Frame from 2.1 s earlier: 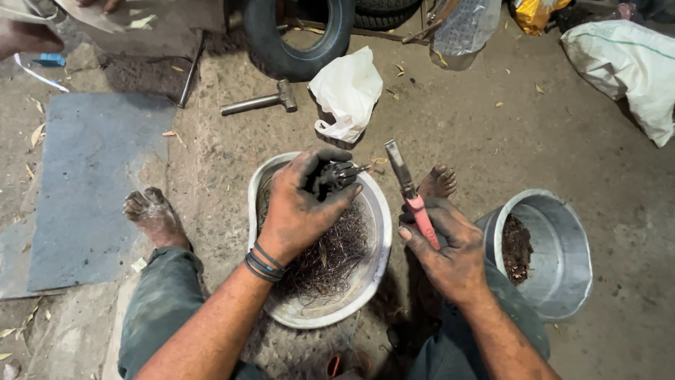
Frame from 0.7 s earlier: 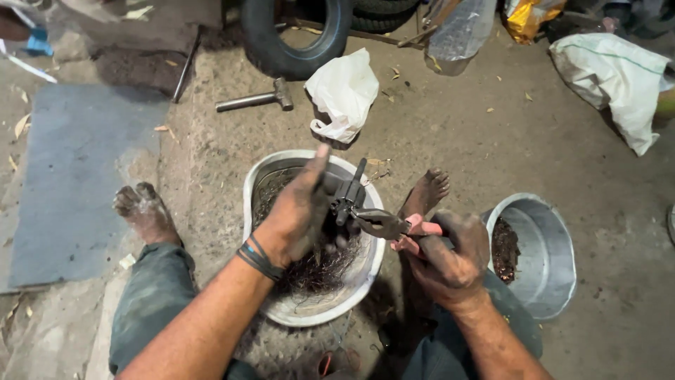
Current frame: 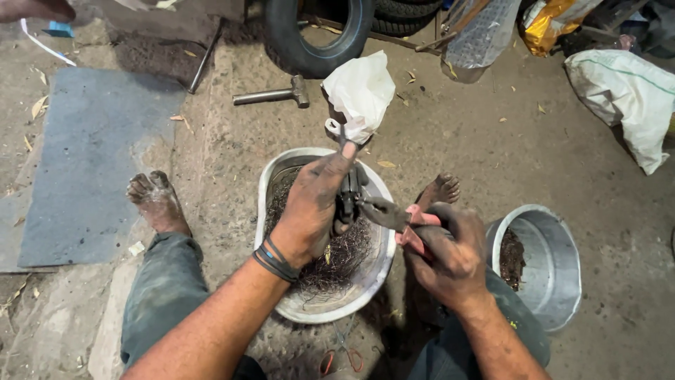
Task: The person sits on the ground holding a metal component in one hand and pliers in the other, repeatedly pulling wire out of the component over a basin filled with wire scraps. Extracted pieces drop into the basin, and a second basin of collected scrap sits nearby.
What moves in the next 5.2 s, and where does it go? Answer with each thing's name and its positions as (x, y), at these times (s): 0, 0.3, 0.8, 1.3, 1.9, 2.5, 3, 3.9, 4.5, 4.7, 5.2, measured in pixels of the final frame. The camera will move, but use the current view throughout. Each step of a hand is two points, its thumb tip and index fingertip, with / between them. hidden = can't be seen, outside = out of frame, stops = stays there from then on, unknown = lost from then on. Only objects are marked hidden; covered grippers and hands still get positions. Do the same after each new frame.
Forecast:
dark metal motor armature: (349, 185) (339, 172) (348, 189) (352, 193) (348, 176) (355, 185) (349, 192) (358, 200) (348, 191) stops
red-handled pliers: (406, 223) (406, 217) (406, 217) (410, 217) (408, 228) (406, 218) (398, 212) (392, 223) (400, 229) (392, 229) (393, 218)
left hand: (346, 147)/(358, 180) (334, 141)/(351, 155) (344, 143)/(359, 179) (355, 152)/(363, 188) (373, 169)/(367, 178) (372, 158)/(373, 169) (345, 150)/(360, 182) (357, 162)/(367, 192) (346, 157)/(358, 196) (332, 149)/(357, 190) (340, 154)/(356, 185)
right hand: (407, 243)/(416, 224) (402, 246)/(411, 220) (406, 242)/(413, 215) (412, 236)/(425, 222) (412, 250)/(419, 227) (411, 237)/(418, 217) (393, 239)/(399, 213) (390, 252)/(401, 231) (398, 262)/(398, 242) (392, 265)/(394, 242) (396, 247)/(404, 218)

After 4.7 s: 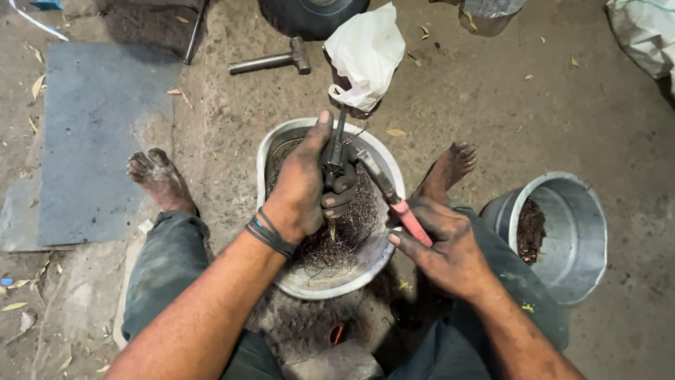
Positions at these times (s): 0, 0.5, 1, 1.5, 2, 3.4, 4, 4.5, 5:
dark metal motor armature: (335, 159) (340, 160) (345, 173) (352, 186) (346, 150) (356, 176) (357, 157) (352, 161) (368, 177)
red-handled pliers: (394, 201) (396, 189) (397, 200) (394, 232) (398, 184) (399, 211) (405, 185) (402, 180) (402, 216)
left hand: (324, 114)/(353, 159) (334, 119)/(353, 154) (354, 129)/(363, 161) (374, 154)/(367, 189) (352, 111)/(357, 147) (371, 137)/(361, 175) (363, 119)/(369, 155) (352, 120)/(366, 151) (361, 139)/(374, 188)
right hand: (395, 239)/(397, 215) (399, 220)/(407, 188) (398, 226)/(405, 212) (404, 258)/(390, 250) (394, 212)/(399, 197) (404, 236)/(398, 234) (398, 219)/(399, 197) (403, 213)/(415, 186) (418, 237)/(395, 223)

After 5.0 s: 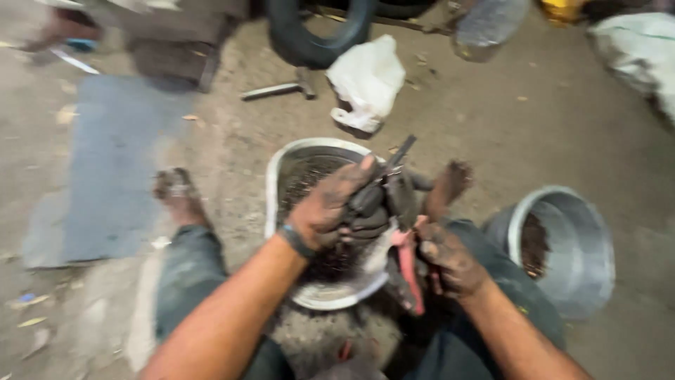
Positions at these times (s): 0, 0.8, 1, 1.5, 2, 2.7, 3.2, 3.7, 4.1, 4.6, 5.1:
dark metal motor armature: (373, 188) (341, 158) (341, 160) (306, 138) (336, 154) (338, 148) (353, 173) (347, 166) (348, 158) (343, 158) (335, 157)
red-handled pliers: (406, 227) (393, 207) (388, 210) (401, 216) (397, 203) (394, 204) (413, 213) (401, 208) (399, 211) (398, 210) (402, 203)
left hand: (367, 154)/(379, 198) (326, 126)/(351, 132) (335, 129)/(350, 127) (296, 108)/(313, 123) (325, 130)/(346, 129) (358, 144)/(357, 131) (360, 151)/(378, 154) (352, 143)/(362, 140) (363, 156)/(358, 151) (362, 159)/(356, 158) (325, 127)/(354, 147)
right hand: (422, 246)/(399, 234) (396, 241)/(394, 220) (392, 244)/(390, 215) (398, 245)/(404, 224) (394, 232)/(397, 207) (396, 236)/(403, 213) (408, 243)/(405, 227) (402, 238)/(410, 219) (400, 240)/(409, 222) (402, 240)/(411, 223) (401, 231)/(410, 211)

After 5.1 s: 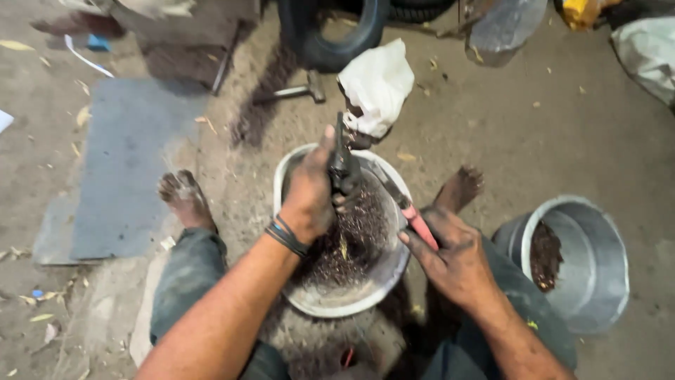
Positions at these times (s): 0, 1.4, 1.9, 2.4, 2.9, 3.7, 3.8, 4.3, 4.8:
dark metal motor armature: (340, 161) (363, 176) (359, 177) (367, 177) (351, 187) (355, 178) (355, 178) (352, 184) (362, 198)
red-handled pliers: (407, 209) (392, 239) (398, 233) (392, 255) (409, 212) (413, 203) (410, 206) (416, 208) (416, 218)
left hand: (330, 131)/(360, 152) (358, 147)/(380, 154) (353, 145)/(378, 157) (366, 148)/(381, 172) (342, 151)/(371, 179) (352, 147)/(374, 173) (349, 145)/(372, 168) (338, 140)/(398, 145) (364, 155)/(406, 179)
right hand: (405, 238)/(415, 218) (398, 263)/(398, 244) (401, 260)/(403, 237) (401, 299)/(394, 290) (408, 244)/(411, 215) (423, 235)/(421, 207) (417, 237)/(418, 209) (416, 241)/(420, 212) (419, 248)/(426, 219)

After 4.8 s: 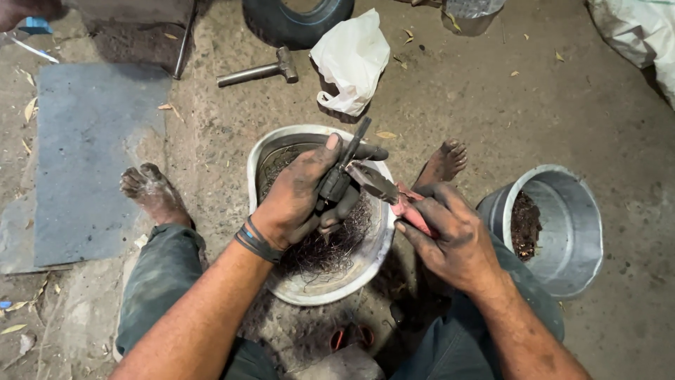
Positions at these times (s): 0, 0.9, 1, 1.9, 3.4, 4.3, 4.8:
dark metal motor armature: (336, 182) (344, 179) (342, 178) (339, 187) (341, 174) (301, 153) (329, 162)
red-handled pliers: (395, 198) (395, 207) (392, 208) (382, 226) (416, 215) (381, 216) (396, 200)
left hand: (335, 135)/(383, 159) (358, 206)/(355, 147) (355, 202)/(347, 144) (344, 209)/(349, 166) (347, 201)/(354, 170) (322, 163)/(319, 135) (338, 180)/(338, 143)
right hand: (400, 230)/(406, 199) (397, 236)/(407, 225) (395, 235)/(406, 225) (394, 255)/(384, 247) (426, 227)/(428, 216) (395, 251)/(391, 224) (400, 237)/(401, 210)

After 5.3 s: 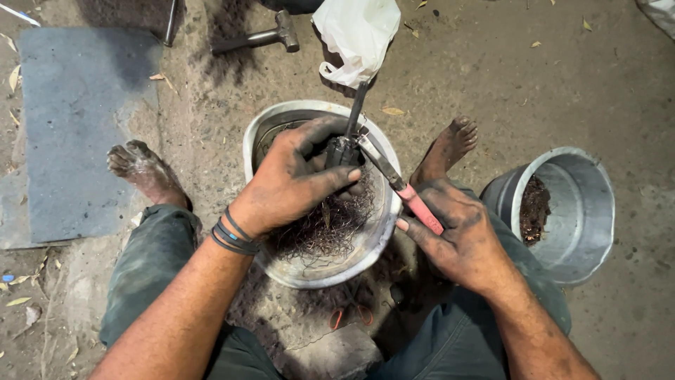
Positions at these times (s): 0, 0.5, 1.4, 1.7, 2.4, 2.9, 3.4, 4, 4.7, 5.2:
dark metal motor armature: (343, 151) (347, 146) (355, 142) (353, 152) (354, 138) (363, 147) (350, 165) (343, 168) (352, 180) (339, 154)
red-handled pliers: (402, 188) (409, 189) (418, 177) (413, 180) (419, 177) (420, 175) (419, 189) (404, 182) (400, 223) (398, 179)
left hand: (354, 176)/(361, 129) (360, 168)/(359, 128) (374, 165)/(360, 125) (348, 127)/(363, 136) (357, 147)/(354, 110) (353, 161)/(359, 119) (341, 127)/(361, 158) (341, 120)/(363, 139) (358, 142)/(372, 174) (324, 107)/(361, 145)
right hand: (401, 229)/(406, 200) (409, 226)/(413, 190) (418, 212)/(426, 175) (411, 213)/(419, 181) (412, 212)/(422, 181) (417, 206)/(428, 177) (424, 206)/(437, 187) (400, 209)/(408, 184) (415, 258)/(389, 242) (396, 212)/(403, 183)

